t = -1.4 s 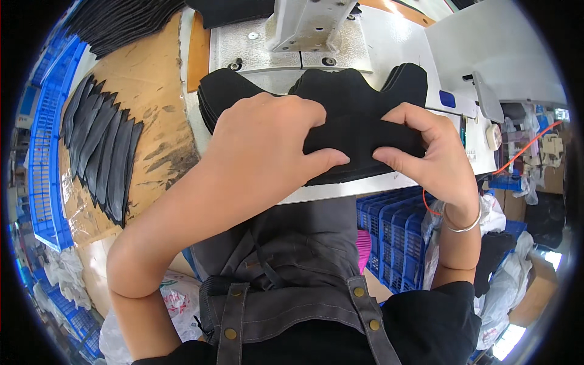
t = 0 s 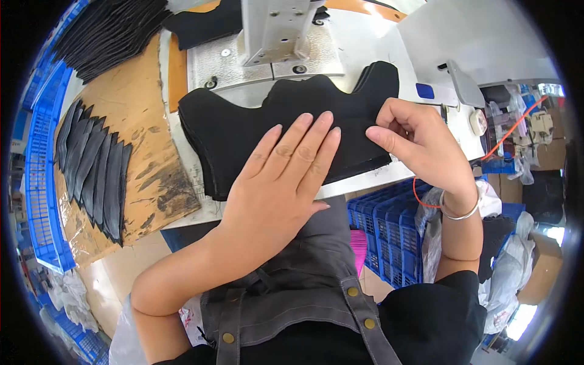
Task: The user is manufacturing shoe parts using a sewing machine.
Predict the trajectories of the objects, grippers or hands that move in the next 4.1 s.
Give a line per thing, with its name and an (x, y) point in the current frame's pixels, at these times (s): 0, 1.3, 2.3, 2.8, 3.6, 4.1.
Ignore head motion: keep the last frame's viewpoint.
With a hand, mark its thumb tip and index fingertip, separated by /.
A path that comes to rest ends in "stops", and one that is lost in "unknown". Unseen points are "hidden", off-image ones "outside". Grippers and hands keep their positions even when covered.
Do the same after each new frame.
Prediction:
small curved black reinforcement piece: (341, 146) (292, 148) (211, 14) hidden hidden hidden
large wavy black shoe upper panel: (292, 108) (292, 108) (185, 22) (212, 18) stops
small curved black reinforcement piece: (66, 126) (66, 126) (66, 126) (73, 123) (73, 123) (298, 141)
left hand: (313, 209)/(334, 136) (295, 193)/(260, 121) (239, 30)/(244, 0) (79, 134)/(67, 133) (69, 129)/(75, 106) (283, 142)/(266, 132)
right hand: (369, 136)/(389, 139) (365, 151)/(350, 115) (323, 165)/(299, 142) (333, 161)/(308, 144) (254, 207)/(234, 114) (340, 139)/(340, 132)

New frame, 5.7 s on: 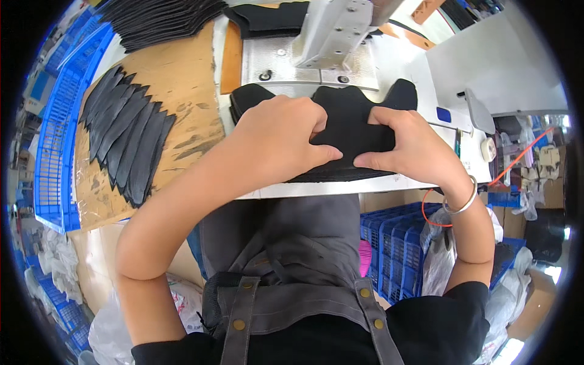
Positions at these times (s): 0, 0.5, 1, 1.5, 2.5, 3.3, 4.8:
small curved black reinforcement piece: (339, 143) (331, 145) (337, 137) (354, 145) (331, 150) outside hidden
large wavy black shoe upper panel: (342, 114) (342, 114) (342, 114) (342, 114) (342, 114) outside (270, 18)
small curved black reinforcement piece: (99, 91) (99, 91) (99, 91) (99, 91) (99, 91) (99, 91) (95, 118)
left hand: (332, 152)/(291, 140) (320, 155)/(291, 144) (330, 204)/(354, 145) (321, 203)/(364, 161) (283, 205)/(295, 145) (187, 15)/outside (77, 130)/(79, 134)
right hand: (360, 161)/(375, 132) (362, 163)/(376, 129) (364, 155)/(385, 132) (390, 143)/(406, 149) (380, 167)/(381, 117) (369, 160)/(363, 126) (376, 155)/(361, 129)

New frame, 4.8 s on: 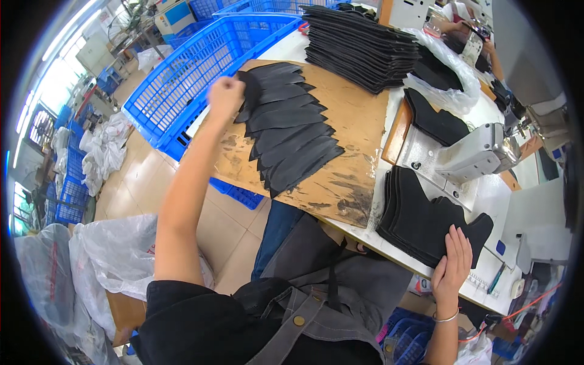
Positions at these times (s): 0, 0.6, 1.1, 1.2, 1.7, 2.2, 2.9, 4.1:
small curved black reinforcement piece: (248, 89) (438, 199) (448, 238) (448, 240) (446, 240) (444, 239) (433, 236) (454, 243)
left hand: (228, 85)/(226, 89) (435, 181)/(423, 158) (443, 236)/(433, 229) (440, 242)/(426, 229) (434, 248)/(424, 225) (432, 244)/(426, 224) (422, 236)/(407, 222) (406, 274)/(445, 256)
right hand: (448, 256)/(449, 233) (431, 228)/(453, 193) (454, 248)/(452, 244) (447, 252)/(451, 246) (446, 254)/(452, 246) (445, 256)/(453, 244) (440, 257)/(456, 240) (463, 252)/(467, 258)

